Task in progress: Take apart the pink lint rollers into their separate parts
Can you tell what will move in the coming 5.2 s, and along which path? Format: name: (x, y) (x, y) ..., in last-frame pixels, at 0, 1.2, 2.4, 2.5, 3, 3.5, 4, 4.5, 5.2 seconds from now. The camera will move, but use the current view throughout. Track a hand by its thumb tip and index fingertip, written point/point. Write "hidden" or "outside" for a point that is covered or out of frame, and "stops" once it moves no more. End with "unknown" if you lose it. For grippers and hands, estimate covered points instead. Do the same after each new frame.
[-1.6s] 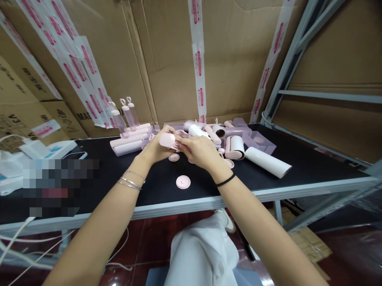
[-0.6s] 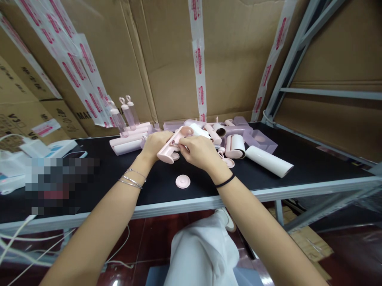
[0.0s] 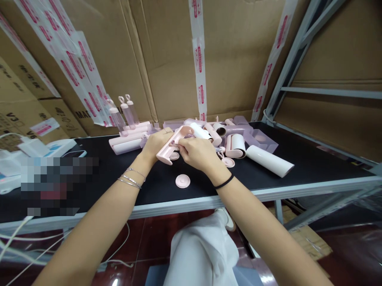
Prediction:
pink roller frame: (173, 145) (173, 140) (175, 146) (175, 146) (182, 143) (188, 141) (186, 147) (171, 157) (173, 154)
left hand: (174, 141)/(173, 142) (175, 143)/(172, 140) (174, 148)/(176, 144) (175, 148)/(177, 143) (177, 148)/(181, 142) (179, 143)/(176, 142) (178, 150)/(183, 136) (176, 143)/(176, 146) (181, 152)/(179, 152)
right hand: (182, 146)/(181, 148) (181, 145)/(180, 146) (184, 150)/(183, 151) (183, 150)/(182, 151) (189, 146)/(187, 149) (189, 147)/(185, 147) (187, 149)/(185, 149) (184, 149)/(190, 149) (184, 148)/(186, 151)

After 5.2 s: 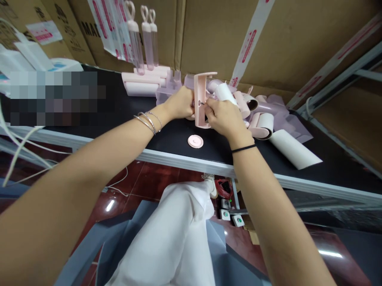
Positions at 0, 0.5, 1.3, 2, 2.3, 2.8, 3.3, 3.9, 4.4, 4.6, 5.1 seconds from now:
pink roller frame: (201, 100) (198, 105) (207, 104) (202, 113) (202, 113) (202, 113) (202, 113) (202, 113) (202, 113) (202, 113) (203, 119)
clear purple handle with heart loop: hidden hidden (192, 101) (170, 102) (170, 102) (170, 102) (170, 102) (170, 102) (170, 102) hidden hidden
small clear-handled screwdriver: (205, 103) (203, 107) hidden hidden (192, 131) hidden hidden hidden hidden hidden hidden
pink lint roller body: (141, 79) (141, 79) (141, 79) (141, 79) (141, 79) (140, 71) (152, 48) (196, 56) (226, 16) outside outside
translucent purple roller cover: (141, 89) (141, 89) (141, 89) (142, 88) (143, 88) (143, 88) (145, 56) (178, 87) (175, 87) (176, 91) hidden
white sticky roll: hidden hidden hidden hidden hidden hidden (160, 43) (195, 53) (221, 9) outside outside
clear purple handle with heart loop: (136, 46) (136, 46) (136, 46) (136, 46) (136, 46) (134, 42) (165, 63) (210, 72) (233, 50) (234, 47) (256, 35)
left hand: (199, 112)/(196, 111) (199, 113)/(201, 109) (195, 108)/(201, 97) (155, 90)/(135, 67) (154, 90)/(140, 78) (151, 80)/(140, 74) (156, 59)/(150, 48) (177, 80)/(178, 58) (185, 98)/(178, 82) (172, 106)/(172, 79) (199, 107)/(198, 112)
right hand: (206, 106)/(204, 111) (209, 112)/(204, 116) (215, 106)/(212, 109) (220, 99)/(215, 99) (192, 126)/(193, 127) (193, 112)/(188, 116) (189, 60)/(194, 64) (209, 92)/(216, 100) (224, 77)/(227, 86) (222, 79)/(223, 78) (241, 65)/(242, 64)

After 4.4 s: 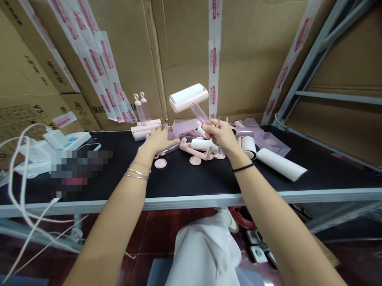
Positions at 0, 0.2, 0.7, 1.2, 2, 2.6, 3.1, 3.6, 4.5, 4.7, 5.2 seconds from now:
small clear-handled screwdriver: hidden hidden hidden hidden hidden (220, 147) (205, 162) stops
pink lint roller body: (190, 102) (191, 91) (205, 78) (200, 83) (171, 120) (167, 122) (155, 124) (166, 123) (194, 121) (190, 124) (187, 151)
translucent purple roller cover: (169, 137) (170, 138) hidden hidden (170, 145) (170, 145) (170, 145) (170, 145) (170, 145) (170, 145) hidden
white sticky roll: (187, 95) (186, 82) (201, 68) (195, 74) (163, 117) (161, 127) (153, 130) (165, 128) (196, 124) (199, 124) (192, 143)
clear purple handle with heart loop: (201, 115) (202, 112) (214, 103) (210, 106) (192, 128) (187, 104) (164, 102) (166, 103) (173, 104) hidden hidden
left hand: (179, 142)/(170, 130) (169, 150)/(165, 129) (190, 150)/(191, 152) (193, 149)/(189, 153) unknown
right hand: (202, 127)/(206, 131) (201, 128)/(202, 126) (212, 117)/(212, 114) (210, 118)/(211, 118) (196, 136)/(198, 131) (215, 111)/(214, 114) (183, 160)/(182, 157) (188, 175)/(177, 161) (187, 137)/(193, 118) (190, 132)/(197, 116) (179, 150)/(182, 130)

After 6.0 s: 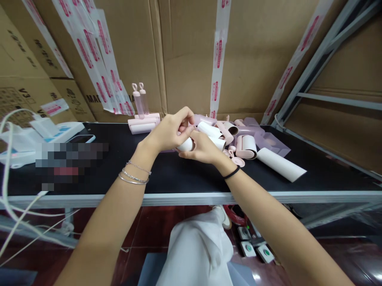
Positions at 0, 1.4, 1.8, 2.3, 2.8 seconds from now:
pink lint roller body: (186, 143) (172, 155) stops
white sticky roll: (186, 145) (191, 142) (195, 131) (181, 117) (183, 119)
left hand: (193, 130)/(191, 127) (184, 123)/(186, 119) (192, 127)/(191, 117) (186, 127)/(182, 105) (185, 129)/(184, 107)
right hand: (179, 154)/(176, 138) (182, 142)/(184, 133) (196, 121)/(192, 118) (192, 137)/(191, 140) (194, 138)/(195, 137)

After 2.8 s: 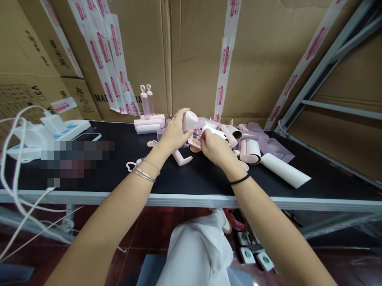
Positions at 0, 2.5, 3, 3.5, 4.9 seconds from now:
pink lint roller body: (180, 157) (180, 157) (171, 161) hidden (194, 138)
white sticky roll: (190, 122) hidden (185, 150) stops
round pink end cap: (192, 116) (194, 165) stops
right hand: (200, 140)/(200, 140) (200, 140)/(196, 140) (196, 145)/(190, 140) (200, 133)/(197, 138) (198, 139)/(199, 143)

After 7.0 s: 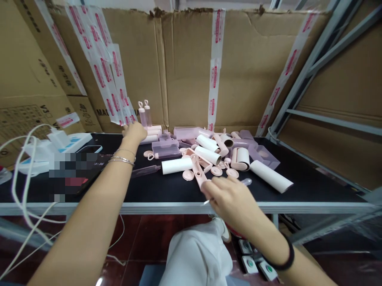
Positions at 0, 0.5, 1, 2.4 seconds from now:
small clear-handled screwdriver: (232, 190) (305, 203) (347, 263) outside
pink lint roller with translucent cover: (146, 131) (147, 131) (229, 120) outside
white sticky roll: (270, 176) (270, 176) (270, 176) (254, 156)
left hand: (146, 132)/(138, 128) (148, 131)/(143, 125) (215, 117)/(213, 107) (236, 163)/(238, 162)
right hand: (210, 185)/(209, 194) (302, 206)/(291, 198) (343, 247)/(299, 226) outside

